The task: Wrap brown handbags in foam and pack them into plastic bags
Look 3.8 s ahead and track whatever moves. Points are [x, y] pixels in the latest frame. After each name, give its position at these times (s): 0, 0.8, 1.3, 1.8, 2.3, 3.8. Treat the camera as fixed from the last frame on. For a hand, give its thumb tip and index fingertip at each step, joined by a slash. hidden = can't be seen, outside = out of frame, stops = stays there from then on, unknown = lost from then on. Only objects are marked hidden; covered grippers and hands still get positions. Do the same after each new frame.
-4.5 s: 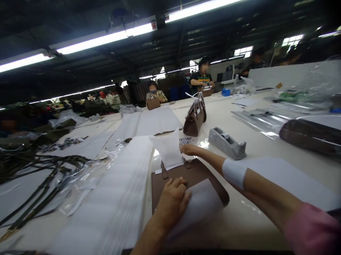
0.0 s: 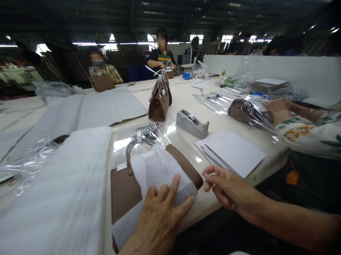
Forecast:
brown handbag: [155, 186] [154, 170] [156, 171] [163, 189] [160, 190] [156, 188]
white foam wrapping sheet: [157, 181] [154, 159] [151, 168] [160, 188] [157, 186] [153, 186]
left hand: [179, 209]/[193, 197] [131, 159]/[138, 155] [129, 168]/[136, 163] [131, 246]/[132, 245] [133, 211]/[126, 215] [130, 251]/[130, 231]
right hand: [203, 173]/[204, 176] [155, 167]/[148, 159] [149, 185]/[132, 166] [151, 188]/[135, 181] [155, 204]/[135, 211] outside/[128, 238]

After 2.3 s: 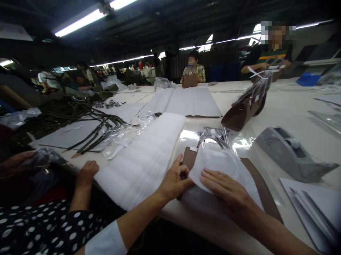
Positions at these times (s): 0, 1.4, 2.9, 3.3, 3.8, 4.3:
brown handbag: [226, 184] [220, 180] [220, 180] [219, 181] [215, 178] [219, 181]
white foam wrapping sheet: [224, 178] [217, 176] [218, 179] [218, 177] [216, 176] [217, 180]
piece of clear tape: hidden hidden [336, 159] [196, 189] [192, 191] hidden
left hand: [196, 181]/[190, 179] [183, 202]/[191, 191] [183, 194]/[191, 190] [185, 200]/[190, 191] [185, 201]/[190, 194] [181, 199]/[197, 201]
right hand: [218, 190]/[202, 181] [200, 209]/[194, 192] [334, 163]/[331, 170] [206, 187]/[199, 192] [202, 190]/[198, 193] [212, 225]/[203, 221]

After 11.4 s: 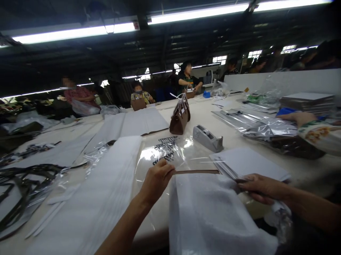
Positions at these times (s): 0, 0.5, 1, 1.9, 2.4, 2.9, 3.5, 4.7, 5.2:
brown handbag: [218, 212] [212, 206] [204, 189] [196, 186] [188, 185] [193, 174] [189, 168] [175, 179] hidden
white foam wrapping sheet: [216, 216] [214, 197] [210, 178] [198, 177] [191, 180] [199, 168] [199, 160] [176, 173] hidden
clear printed plastic bag: [168, 163] [169, 162] [168, 157] [169, 152] [167, 155] [185, 152] [175, 148] [173, 171] [168, 162]
left hand: [173, 171]/[176, 173] [170, 184]/[173, 189] [163, 185]/[164, 188] [165, 173]/[166, 173] [177, 158]/[180, 153] [171, 185]/[158, 172] [154, 174]/[159, 177] [182, 195]/[184, 195] [205, 163]/[208, 161]
right hand: [238, 186]/[240, 192] [244, 188]/[246, 191] [238, 187]/[242, 191] [228, 186]/[229, 188] [224, 182]/[221, 182] [225, 181]/[226, 184] [217, 184]/[223, 196] [204, 179]/[205, 182] unknown

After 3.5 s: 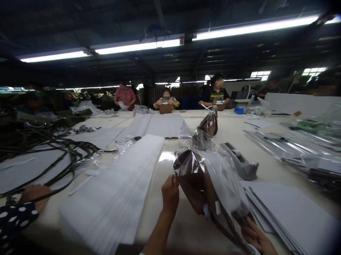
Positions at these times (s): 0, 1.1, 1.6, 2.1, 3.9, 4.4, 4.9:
brown handbag: [209, 186] [195, 192] hidden hidden [197, 171] [191, 169] [193, 168]
white foam wrapping sheet: [223, 181] [196, 185] hidden hidden [200, 167] [193, 168] [194, 166]
clear printed plastic bag: [200, 159] [195, 184] [189, 172] [204, 188] [199, 179] [189, 174] [189, 174]
left hand: [176, 180]/[180, 184] [207, 214]/[209, 216] [237, 187]/[240, 187] [193, 215]/[193, 203] [173, 212]/[174, 219] [170, 203]/[170, 192] unknown
right hand: [247, 218]/[254, 236] [233, 206]/[231, 209] unknown

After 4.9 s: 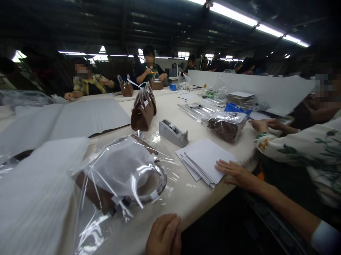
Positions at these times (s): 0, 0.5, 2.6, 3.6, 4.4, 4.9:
white cardboard sheet: [210, 159] [210, 157] [165, 240] [119, 164] stops
white cardboard sheet with brown back: hidden hidden [218, 164] [218, 164] [213, 157] [216, 172]
right hand: [225, 181]/[216, 167] [224, 178]/[216, 171] [208, 240]/[194, 234] [135, 171]/[128, 166] [220, 178]/[212, 170] unknown

